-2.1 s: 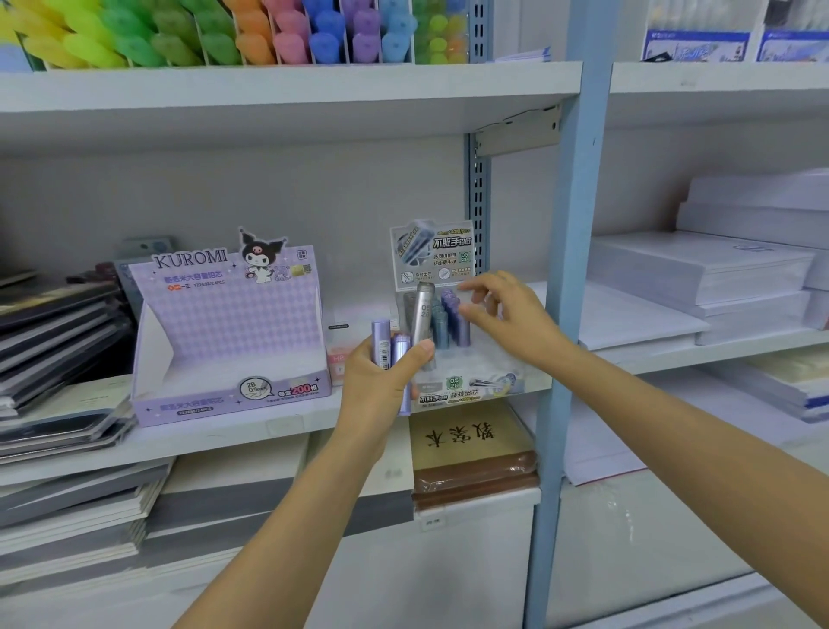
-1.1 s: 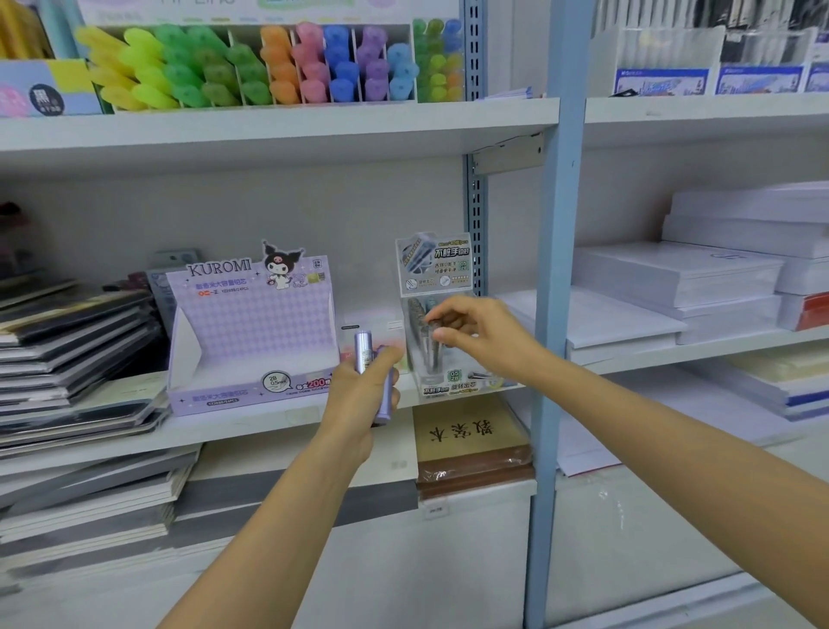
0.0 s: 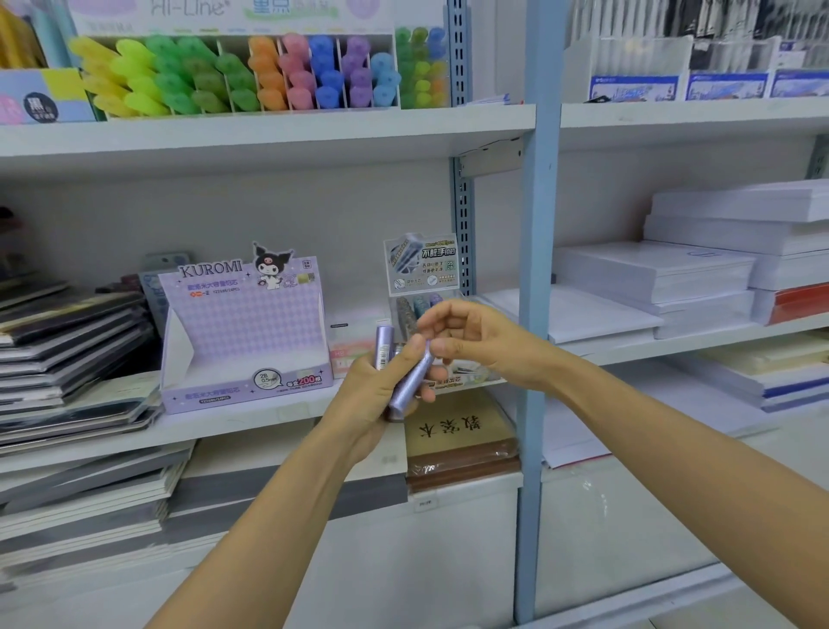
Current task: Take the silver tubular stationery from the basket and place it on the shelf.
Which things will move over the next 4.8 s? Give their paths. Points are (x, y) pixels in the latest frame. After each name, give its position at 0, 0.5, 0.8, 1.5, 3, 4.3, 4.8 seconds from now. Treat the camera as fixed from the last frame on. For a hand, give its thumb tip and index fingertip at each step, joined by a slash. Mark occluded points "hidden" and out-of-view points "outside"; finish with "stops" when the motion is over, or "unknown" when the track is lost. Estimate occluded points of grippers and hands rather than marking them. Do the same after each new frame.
purple tube: (411, 380) (474, 314) (458, 341) (458, 300) hidden hidden hidden
purple tube: (383, 351) (390, 347) (378, 338) (364, 309) (380, 309) (386, 320) (408, 321)
silvery lilac tube: hidden (404, 373) (395, 349) (385, 313) (422, 292) (455, 306) hidden
left hand: (424, 342)/(435, 353) (419, 351)/(427, 343) (407, 326)/(415, 316) (392, 303)/(406, 308) (407, 299)/(416, 307) (397, 323)/(399, 326) (419, 325)/(422, 324)
right hand: (429, 348)/(417, 331) (491, 292)/(483, 295) (473, 317)/(473, 325) (457, 287)/(456, 288) (432, 273)/(421, 261) (453, 301)/(452, 294) (420, 294)/(407, 277)

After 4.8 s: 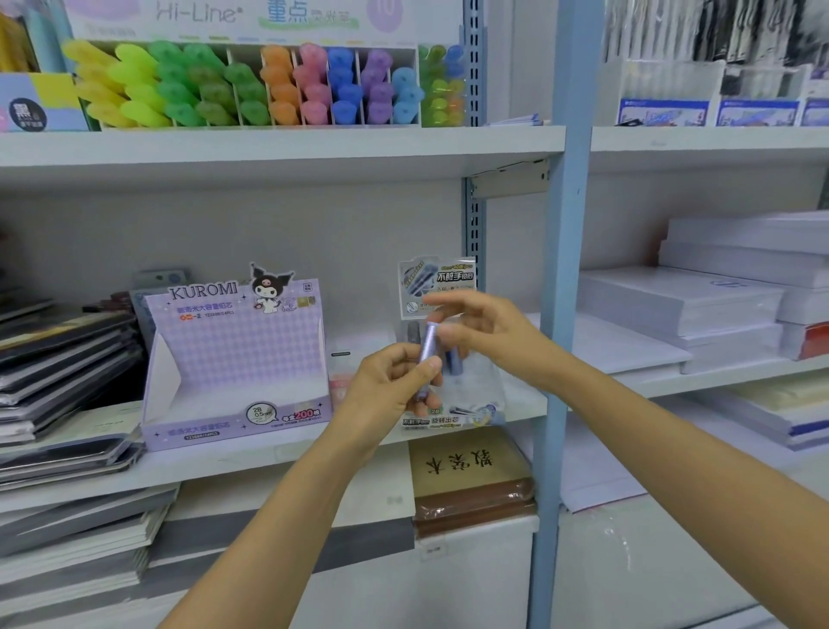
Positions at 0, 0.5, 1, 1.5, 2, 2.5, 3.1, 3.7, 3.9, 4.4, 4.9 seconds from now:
purple tube: (426, 357) (448, 350) (458, 360) (474, 336) (471, 342) stops
left hand: (437, 360)/(440, 357) (434, 343)/(434, 328) (471, 355)/(450, 343) (464, 442)/(462, 400) (460, 447)/(460, 402) (396, 514)/(399, 480) outside outside outside outside outside
right hand: (438, 325)/(423, 306) (467, 355)/(458, 378) (451, 344)/(454, 331) (480, 321)/(473, 307) (478, 333)/(470, 326) (426, 459)/(415, 462) outside outside outside outside outside

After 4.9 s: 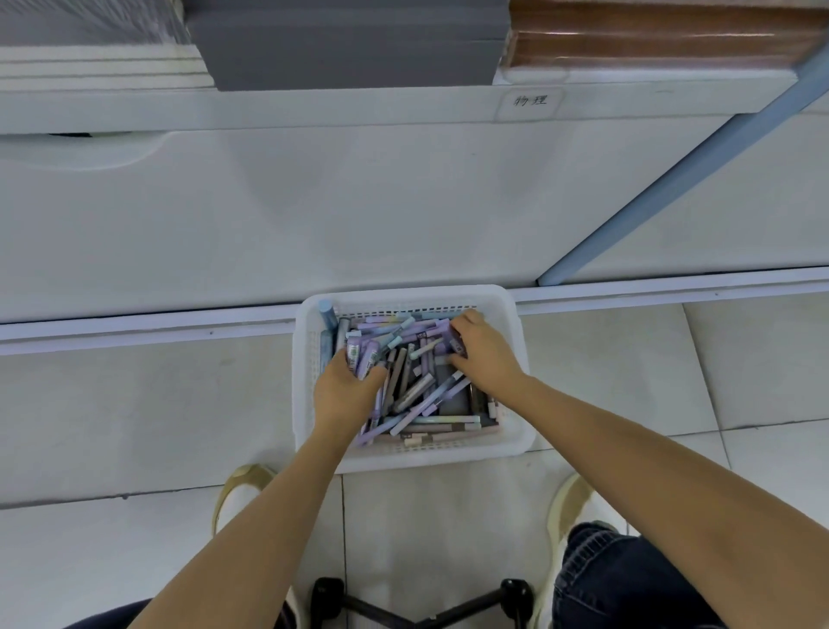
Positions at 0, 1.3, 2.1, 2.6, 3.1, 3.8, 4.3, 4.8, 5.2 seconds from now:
left hand: (376, 368)/(366, 376) (455, 242)/(448, 230) unknown
right hand: (453, 356)/(454, 345) (446, 155)/(438, 113) unknown

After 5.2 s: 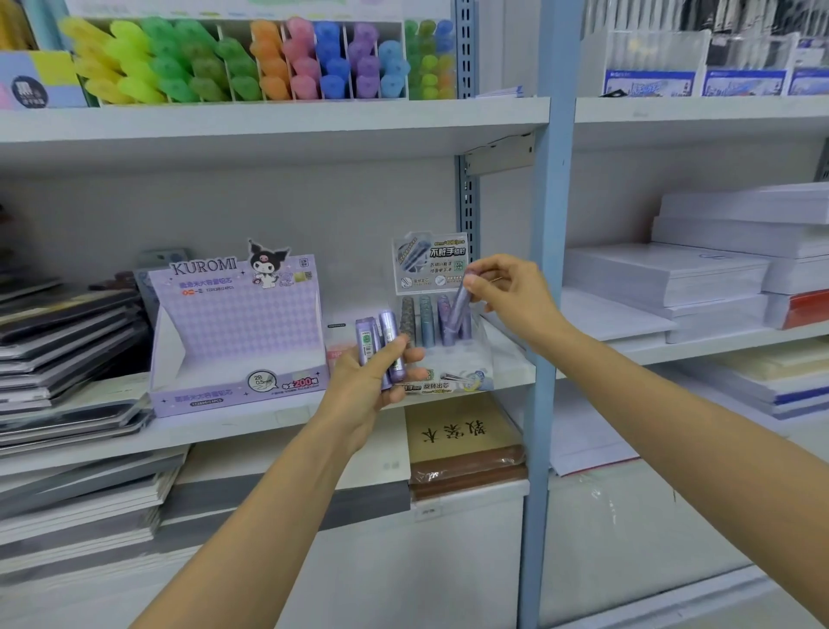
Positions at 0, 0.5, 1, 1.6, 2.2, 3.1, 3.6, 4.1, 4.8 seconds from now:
purple tube: (459, 309) (449, 328) (447, 334) (448, 334) (448, 334) (448, 334) hidden hidden hidden
purple tube: (391, 345) (401, 347) (408, 353) (429, 322) (431, 323) (457, 329) (450, 338) (449, 335) (449, 331)
purple tube: (376, 344) (379, 344) (381, 341) (383, 337) (389, 343) (407, 353) (413, 358) (425, 359) (455, 341)
purple tube: (367, 348) (369, 352) (378, 356) (372, 345) (378, 349) (385, 357) (377, 365) (392, 365) (396, 368)
left hand: (404, 338)/(409, 338) (411, 349)/(412, 348) (414, 354)/(409, 349) (414, 334)/(410, 343) (419, 338)/(418, 340) (417, 360)/(426, 351) (429, 371)/(417, 359) (442, 370)/(429, 360) (397, 357)/(415, 358)
right hand: (465, 280)/(465, 274) (446, 313)/(448, 308) (447, 319)/(447, 315) (451, 307)/(446, 306) (433, 340)/(427, 326) (461, 316)/(458, 305) (453, 333)/(448, 320) (420, 338)/(422, 331) (456, 321)/(449, 308)

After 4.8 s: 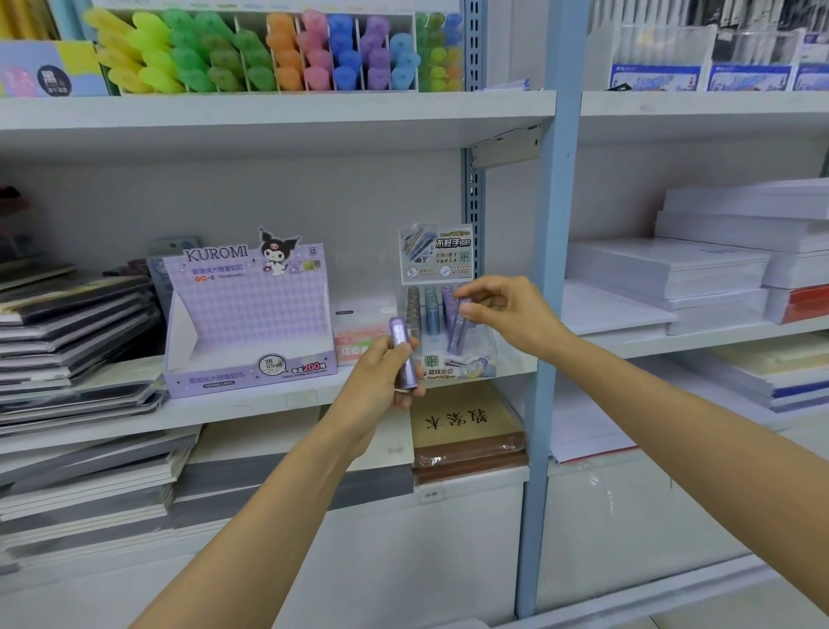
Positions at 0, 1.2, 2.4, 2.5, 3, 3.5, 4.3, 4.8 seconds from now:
purple tube: (403, 353) (419, 351) (475, 311) (471, 312) (468, 316) hidden hidden hidden
left hand: (404, 342)/(421, 343) (432, 358)/(424, 346) (448, 404)/(450, 341) (448, 405)/(450, 342) (410, 420)/(412, 368) outside outside outside
right hand: (461, 309)/(455, 296) (456, 327)/(458, 320) (473, 296)/(470, 282) (467, 300)/(469, 288) (474, 315)/(466, 315) outside outside outside

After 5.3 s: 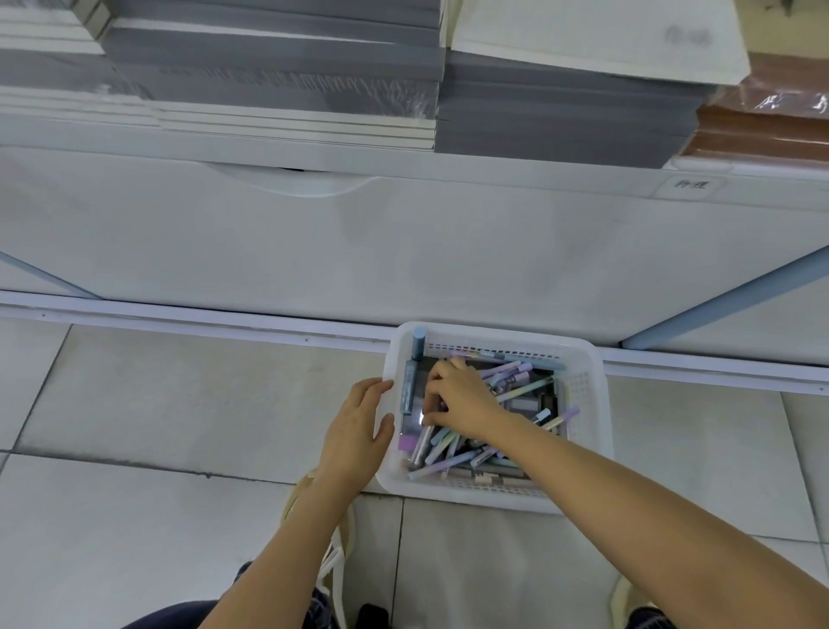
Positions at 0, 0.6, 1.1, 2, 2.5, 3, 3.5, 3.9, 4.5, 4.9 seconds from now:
silver tube: hidden hidden (364, 384) (369, 384) (352, 372) (418, 254) hidden hidden hidden hidden
blue tube: (408, 386) (408, 386) (408, 388) (390, 386) (362, 373) (444, 277) hidden hidden hidden hidden
blue tube: (418, 344) (418, 344) (418, 344) (419, 343) (420, 333) (495, 260) hidden hidden hidden hidden
left hand: (389, 410)/(388, 377) (388, 415)/(388, 383) (373, 388)/(377, 400) (397, 390)/(383, 395) (377, 374)/(379, 377) (501, 249)/(490, 263) unknown
right hand: (420, 415)/(425, 403) (409, 425)/(418, 416) (410, 373)/(415, 353) (413, 346)/(423, 326) (435, 335)/(443, 334) (503, 229)/(499, 216) unknown

